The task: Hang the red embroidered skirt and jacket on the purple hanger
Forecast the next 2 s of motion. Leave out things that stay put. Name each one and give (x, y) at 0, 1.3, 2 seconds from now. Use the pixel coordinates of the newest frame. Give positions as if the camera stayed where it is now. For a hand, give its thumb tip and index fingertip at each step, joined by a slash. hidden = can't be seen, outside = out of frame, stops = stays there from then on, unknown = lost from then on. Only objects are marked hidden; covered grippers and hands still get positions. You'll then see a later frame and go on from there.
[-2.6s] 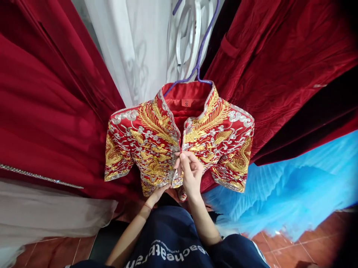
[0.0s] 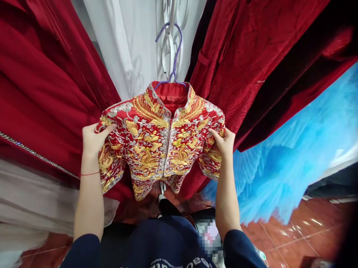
left hand: (116, 126)/(110, 130) (149, 109)/(137, 112) (160, 119)/(160, 106)
right hand: (208, 130)/(212, 132) (197, 103)/(208, 115) (182, 131)/(182, 131)

